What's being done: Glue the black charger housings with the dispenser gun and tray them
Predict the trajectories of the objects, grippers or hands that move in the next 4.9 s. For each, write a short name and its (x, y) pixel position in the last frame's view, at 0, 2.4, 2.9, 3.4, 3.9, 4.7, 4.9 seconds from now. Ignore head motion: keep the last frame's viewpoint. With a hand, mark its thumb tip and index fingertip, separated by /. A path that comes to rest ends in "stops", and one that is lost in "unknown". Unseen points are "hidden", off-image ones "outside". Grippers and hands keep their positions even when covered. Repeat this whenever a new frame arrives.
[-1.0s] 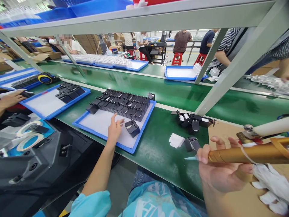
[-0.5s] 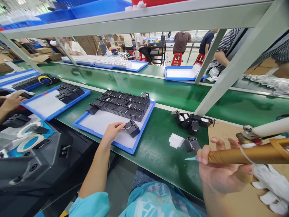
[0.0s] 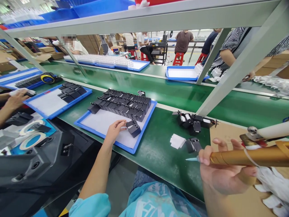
gold glue dispenser gun: (255, 156) hidden hidden (276, 159) (274, 161) (247, 146) (247, 147)
black charger housing: (133, 128) hidden hidden (107, 112) stops
black charger housing: (141, 93) hidden (125, 80) (139, 105) (163, 147) (167, 154) (167, 155)

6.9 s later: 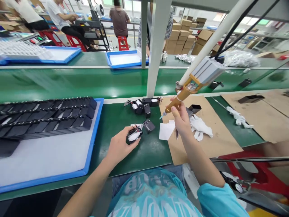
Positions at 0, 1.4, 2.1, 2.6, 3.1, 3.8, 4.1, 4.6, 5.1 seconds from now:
gold glue dispenser gun: (182, 96) (187, 76) stops
black charger housing: (134, 136) (130, 122) (141, 129) (140, 129) (140, 129) (140, 129) (140, 131) (142, 128) (137, 128)
black tweezers: (177, 133) (143, 113) (154, 122) (152, 123) (159, 119) (156, 122) (168, 112) (152, 122) (153, 120)
left hand: (138, 137)/(134, 129) (135, 124)/(128, 116) (146, 135)/(144, 122) (146, 135)/(144, 122) (145, 133)/(145, 121) (146, 134)/(144, 122) (143, 134)/(143, 123) (138, 130)/(141, 121) (143, 132)/(139, 127)
right hand: (172, 107)/(172, 100) (143, 118)/(144, 115) (152, 124)/(156, 122) (151, 124)/(155, 122) (159, 119)/(162, 118) (155, 123)/(158, 121) (170, 112)/(168, 110) (141, 127)/(143, 123) (150, 122)/(145, 121)

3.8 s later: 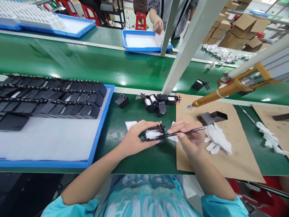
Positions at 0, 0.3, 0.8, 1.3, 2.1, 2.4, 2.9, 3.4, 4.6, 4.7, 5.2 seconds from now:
black charger housing: (154, 134) (153, 135) (156, 132) (152, 131) (151, 131) (148, 128) (152, 133) (153, 134) (76, 137) (48, 141) outside
black charger housing: (198, 85) (198, 85) (198, 85) (198, 85) (198, 85) (198, 85) (198, 85) (198, 85) (198, 85) (198, 85) (113, 74)
black tweezers: (179, 133) (201, 126) (170, 127) (174, 128) (177, 126) (182, 125) (166, 135) (163, 131) (177, 131) hidden hidden
left hand: (159, 141)/(160, 126) (157, 140)/(158, 126) (150, 131)/(156, 124) (157, 137)/(151, 129) (152, 130)/(153, 124) (151, 128)/(148, 121) (149, 129)/(151, 125) (150, 131)/(152, 128) (82, 128)/(77, 126) (67, 130)/(54, 129) (22, 117)/(12, 117)
right hand: (177, 134)/(182, 134) (202, 125)/(199, 122) (155, 131)/(157, 125) (168, 128)/(163, 126) (162, 126)/(161, 125) (168, 121)/(163, 119) (158, 129)/(154, 125) (154, 128)/(149, 122) (176, 126)/(172, 122) (170, 120)/(167, 115) (121, 77)/(123, 70)

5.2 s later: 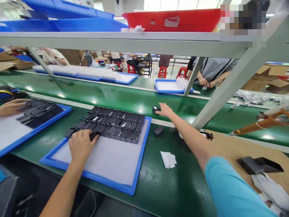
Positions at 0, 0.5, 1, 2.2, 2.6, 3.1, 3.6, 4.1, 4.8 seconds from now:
gold glue dispenser gun: (266, 122) (266, 122) (266, 122) (266, 122) (254, 124) (270, 140) (283, 164) (283, 161) (271, 116)
black charger housing: (90, 136) (92, 137) (93, 137) (97, 138) stops
black charger housing: (156, 110) (175, 110) (186, 116) (202, 172) (203, 199) (202, 200) (195, 202) (216, 202) (245, 193)
right hand: (157, 111)/(159, 106) (170, 109)/(172, 107) (182, 113)/(184, 112) outside (236, 134)/(245, 119) (242, 144)/(246, 131) (248, 166)/(243, 149) (242, 169)/(251, 154) (221, 189)/(212, 180)

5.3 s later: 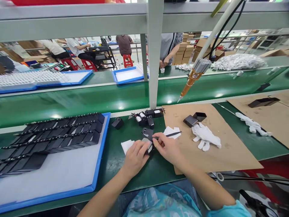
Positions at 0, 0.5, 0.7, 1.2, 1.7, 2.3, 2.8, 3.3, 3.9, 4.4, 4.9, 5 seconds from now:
gold glue dispenser gun: (191, 82) (191, 82) (191, 82) (176, 113) (168, 123) (166, 127) (155, 132) (158, 130) (190, 98) (182, 91) stops
black charger housing: (147, 146) (145, 143) (146, 142) (142, 143) (141, 152) (141, 155) (141, 155) (135, 148) (141, 142) (142, 144) stops
black tweezers: (173, 134) (173, 134) (173, 134) (173, 134) (173, 134) (173, 134) (173, 134) (173, 134) (173, 134) (165, 133) (167, 129) (160, 135)
left hand: (146, 150)/(150, 145) (145, 144)/(144, 138) (147, 144)/(144, 136) (144, 145)/(143, 138) (142, 154)/(141, 147) (143, 157)/(141, 150) (145, 154)/(142, 149) (138, 150)/(135, 145) (145, 144)/(143, 137) (146, 145)/(143, 137) (147, 146)/(143, 138) (148, 148)/(144, 138)
right hand: (153, 140)/(151, 139) (182, 110)/(181, 99) (172, 107)/(173, 95) (166, 121)/(162, 111) (159, 132)/(156, 122) (161, 135)/(157, 127) (155, 140)/(149, 130) (165, 141)/(156, 127) (179, 115)/(187, 104) (174, 134)/(169, 134) (174, 133)/(177, 130) (170, 140)/(173, 135)

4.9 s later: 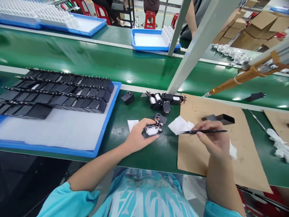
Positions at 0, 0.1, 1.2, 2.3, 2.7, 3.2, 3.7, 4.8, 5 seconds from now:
black charger housing: (152, 130) (153, 131) (155, 137) (143, 142) (143, 143) (144, 141) hidden (121, 138) (84, 122)
black tweezers: (203, 131) (197, 141) (177, 138) (197, 137) (197, 137) (198, 135) (198, 133) (184, 140) hidden
left hand: (157, 135)/(155, 124) (158, 136)/(156, 125) (161, 146)/(159, 132) (144, 141)/(150, 133) (146, 145)/(153, 132) (144, 142)/(155, 132) (151, 145)/(152, 141) (118, 125)/(124, 125) (89, 121)/(85, 109)
right hand: (195, 132)/(201, 130) (191, 139)/(199, 137) (177, 140)/(181, 139) (183, 124)/(184, 114) (182, 124)/(183, 114) (180, 124)/(181, 115) (180, 124)/(181, 115) (180, 126)/(177, 114) unknown

